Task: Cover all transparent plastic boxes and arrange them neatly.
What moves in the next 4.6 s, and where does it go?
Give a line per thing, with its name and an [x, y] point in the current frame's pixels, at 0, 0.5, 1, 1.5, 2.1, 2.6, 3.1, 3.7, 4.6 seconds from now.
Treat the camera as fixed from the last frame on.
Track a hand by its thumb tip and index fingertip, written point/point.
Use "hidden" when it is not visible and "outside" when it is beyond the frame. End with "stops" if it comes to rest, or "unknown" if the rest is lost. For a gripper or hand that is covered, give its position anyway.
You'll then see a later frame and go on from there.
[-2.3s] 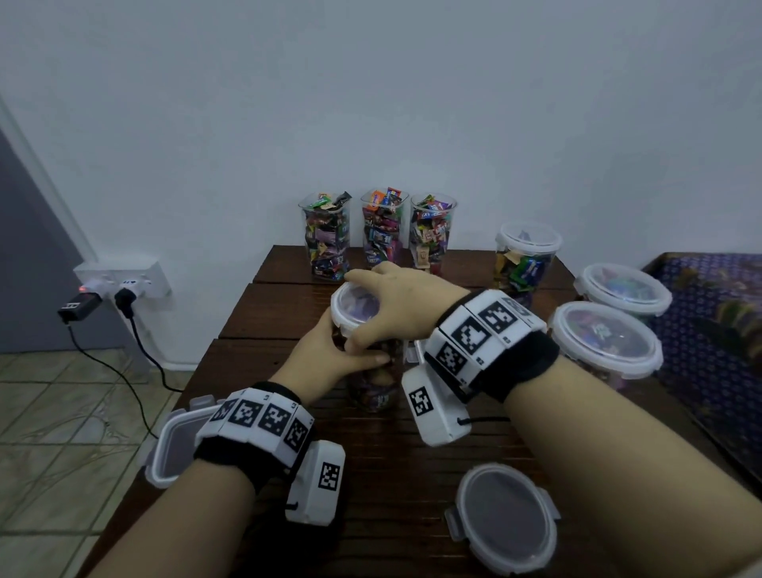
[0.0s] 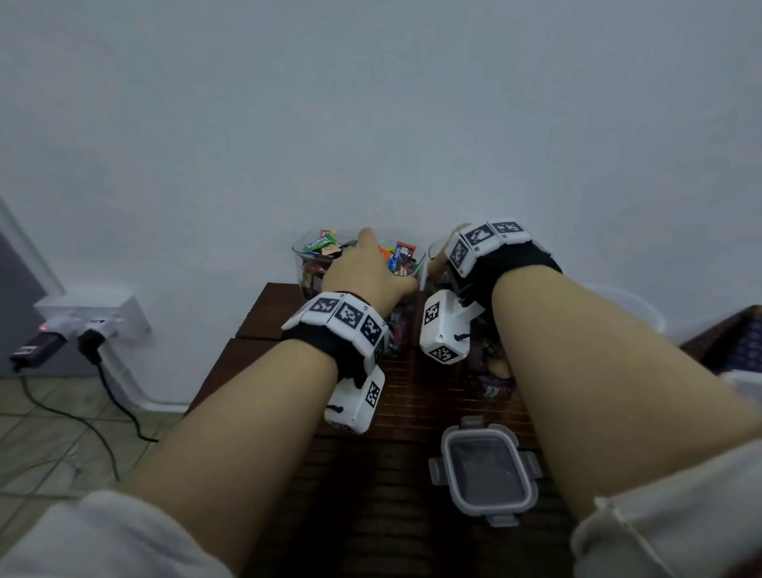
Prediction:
square clear box of pink and orange candy: [401, 292] [336, 367] [323, 508] outside outside outside [274, 505] stops
slim round clear candy jar: hidden [394, 340] [401, 509] outside outside outside outside outside [379, 576]
round clear clip lid: outside outside outside outside outside [552, 535] [399, 414] [392, 414] [393, 395]
left hand: [417, 274]/[368, 239] [358, 347]/[309, 283] [328, 506]/[278, 371] [371, 574]/[311, 429] outside/[318, 436] [348, 572]/[280, 438] [299, 494]/[213, 393] [305, 488]/[232, 416] [304, 489]/[230, 418]

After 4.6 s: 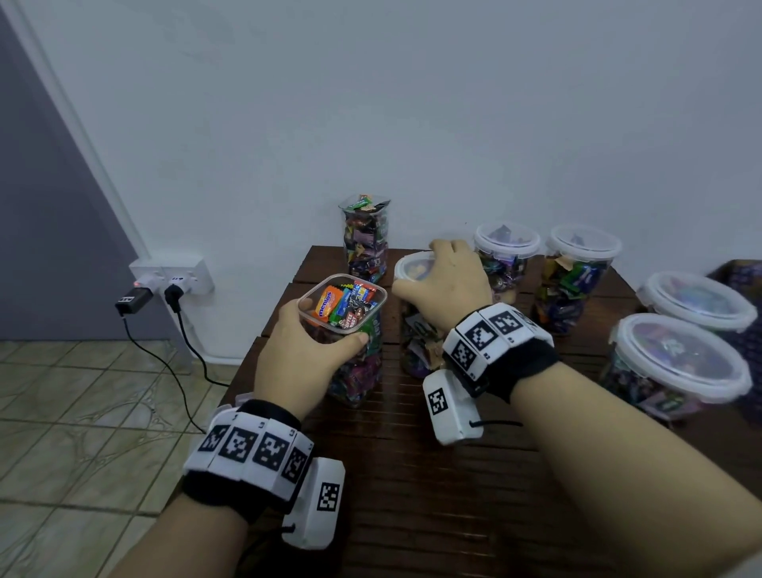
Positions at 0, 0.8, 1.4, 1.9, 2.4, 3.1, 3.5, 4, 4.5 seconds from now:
square clear box of pink and orange candy: [349, 340] [349, 339] [355, 346] [365, 357] [396, 374] [414, 368] [417, 380] stops
slim round clear candy jar: [420, 319] [418, 281] [432, 271] stops
round clear clip lid: [423, 269] [423, 243] stops
square clear clip lid: [505, 374] [505, 374] [462, 358] [467, 260] [395, 331] [413, 331] [408, 336] [409, 331] [413, 339]
left hand: [366, 335]/[315, 300] [369, 340]/[319, 302] [370, 345]/[321, 307] [381, 352]/[331, 312] [421, 363]/[368, 320] [454, 366]/[393, 324] [447, 367]/[389, 329] [434, 370]/[395, 331] [427, 386]/[402, 318]
right hand: [395, 279]/[430, 249] [429, 238]/[450, 224] [446, 355]/[461, 343] [490, 215]/[481, 216] [427, 266]/[419, 282] [432, 283]/[443, 296] [387, 313]/[426, 292] [378, 345]/[422, 301] [427, 372]/[403, 287]

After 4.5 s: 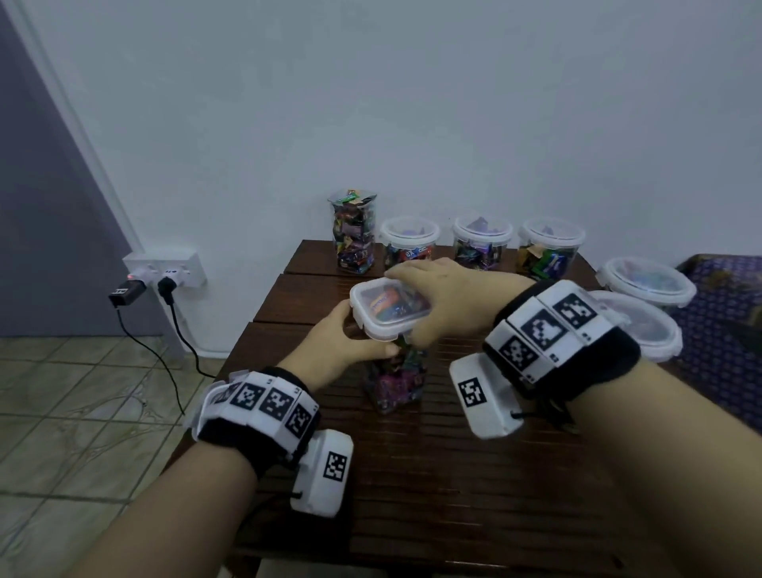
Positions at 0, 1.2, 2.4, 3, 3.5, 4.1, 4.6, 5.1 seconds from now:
square clear box of pink and orange candy: [393, 349] [452, 312] [462, 290] [451, 303] [462, 288] stops
square clear box of mixed candy: [354, 231] [354, 231] [352, 230] [307, 285] [308, 297] [319, 311] [347, 317] [380, 351]
square clear clip lid: [389, 305] [452, 268] [461, 249] [453, 258] [462, 264] stops
square clear clip lid: [208, 405] [208, 405] [208, 405] [208, 405] [231, 413] [314, 404] [387, 359] [377, 299]
left hand: [403, 351]/[384, 297] [374, 285]/[363, 265] [367, 223]/[324, 223] [308, 274]/[284, 261] [309, 308]/[287, 279] [319, 314]/[300, 283] [359, 343]/[339, 300] [385, 355]/[365, 313]
right hand: [405, 341]/[384, 267] [436, 301]/[462, 253] [428, 284]/[470, 250] [430, 282]/[473, 245] [269, 389]/[258, 390] [327, 429]/[327, 414] [399, 307]/[369, 308] [395, 251]/[382, 257]

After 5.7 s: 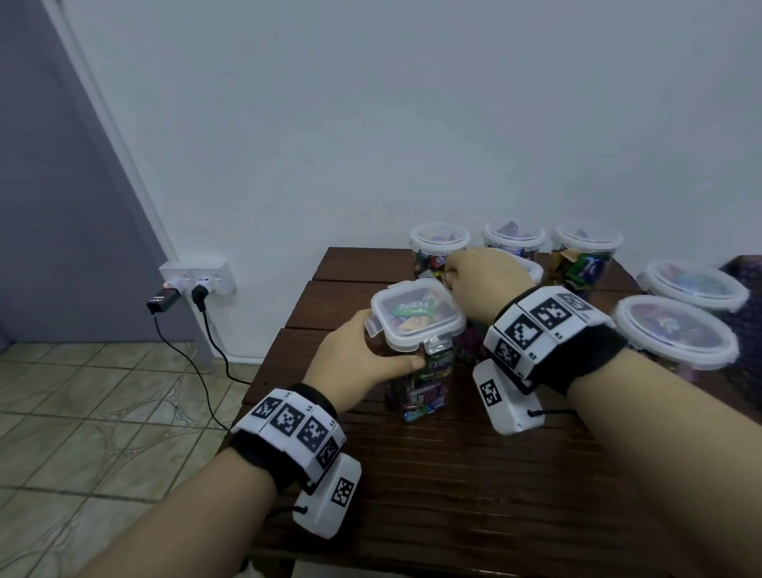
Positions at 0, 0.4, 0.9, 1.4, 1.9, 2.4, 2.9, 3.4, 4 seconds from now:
square clear box of pink and orange candy: [522, 274] [522, 274] [522, 274] [522, 274] [522, 274] [522, 274] [522, 274] [522, 274] [498, 318]
square clear clip lid: [522, 267] [522, 267] [522, 267] [522, 267] [522, 267] [522, 267] [522, 267] [522, 267] [500, 274]
square clear clip lid: [416, 312] [393, 310] [398, 307] [396, 306] [403, 305] [407, 318] [407, 318] [418, 317] [413, 321]
left hand: [421, 361]/[399, 318] [424, 359]/[402, 319] [421, 357]/[401, 324] [414, 359]/[399, 324] [421, 359]/[398, 315] [416, 365]/[403, 317] [415, 368]/[405, 323] [415, 373]/[405, 323] [405, 378]/[369, 271]
right hand: [453, 270]/[452, 278] [364, 323]/[383, 290] [370, 316]/[390, 288] [372, 318]/[393, 296] [377, 315]/[419, 289] [406, 284]/[417, 296] [399, 289]/[402, 283] [420, 359]/[429, 281] [473, 289]/[477, 247]

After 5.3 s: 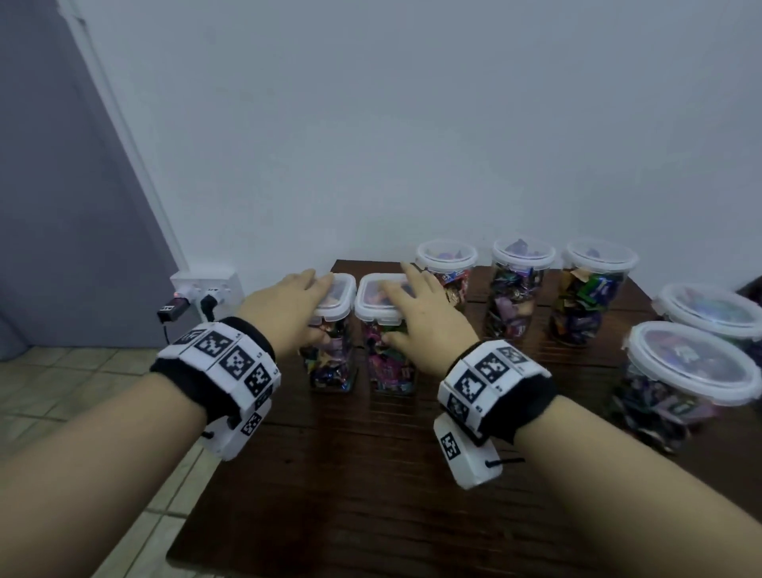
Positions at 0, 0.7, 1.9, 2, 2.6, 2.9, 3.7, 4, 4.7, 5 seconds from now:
square clear box of pink and orange candy: [388, 337] [376, 321] [376, 262] [375, 262] [379, 261] [381, 260] [384, 242] [386, 238] stops
square clear box of mixed candy: [330, 336] [325, 319] [346, 258] [345, 260] [342, 258] [342, 257] [346, 254] [348, 252] [346, 246] [345, 244]
square clear clip lid: [385, 296] [371, 287] hidden hidden hidden [382, 227] [384, 223] [385, 218] stops
square clear clip lid: [330, 294] [325, 280] [347, 226] [348, 226] [341, 225] [340, 224] [342, 218] [344, 216] stops
left hand: [330, 336]/[331, 268] [326, 318]/[329, 266] [342, 244]/[350, 205] [342, 241]/[353, 205] [344, 246]/[338, 211] [342, 253]/[338, 213] [342, 244]/[346, 210] [344, 242]/[346, 210] stops
right hand: [387, 329]/[381, 280] [371, 317]/[370, 282] [363, 223]/[370, 215] [363, 214]/[367, 218] [344, 231]/[353, 225] [367, 248]/[381, 223] [362, 244]/[371, 217] [366, 234]/[374, 211] stops

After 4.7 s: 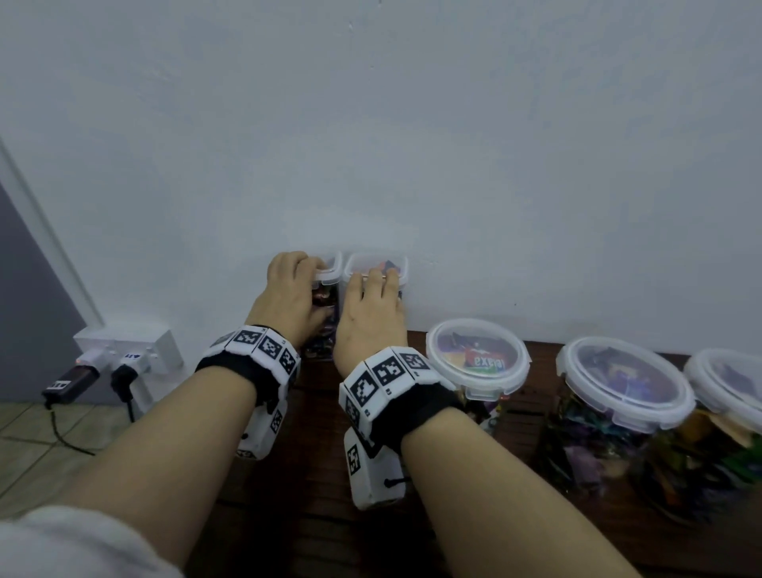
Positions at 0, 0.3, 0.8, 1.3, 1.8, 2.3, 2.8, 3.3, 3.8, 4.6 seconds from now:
slim round candy jar with lid: [605, 417] [605, 417] [605, 417] [612, 417] [576, 373] [513, 322] [500, 307] stops
slim round clear candy jar: [476, 381] [476, 381] [476, 381] [470, 406] [460, 362] [444, 317] [435, 302] [448, 308] [472, 334] [472, 334]
square clear box of mixed candy: [319, 307] [318, 304] [326, 293] [313, 303] stops
round clear clip lid: [477, 354] [477, 354] [477, 354] [467, 345] [457, 308] [443, 274] [435, 266] [446, 266] [469, 283] [469, 283]
left hand: [325, 313]/[317, 276] [320, 307]/[315, 268] [345, 316]/[348, 273] [506, 430]/[444, 352] [492, 379]/[433, 332] [469, 327]/[419, 300] [454, 321]/[403, 291] [454, 346]/[420, 322] [636, 537]/[583, 448] outside
right hand: [347, 310]/[361, 269] [348, 311]/[362, 268] [358, 319]/[391, 247] [593, 436]/[696, 415] [533, 403]/[610, 378] [484, 344]/[534, 324] [473, 330]/[521, 308] [517, 330]/[558, 304] [731, 437]/[754, 372] outside

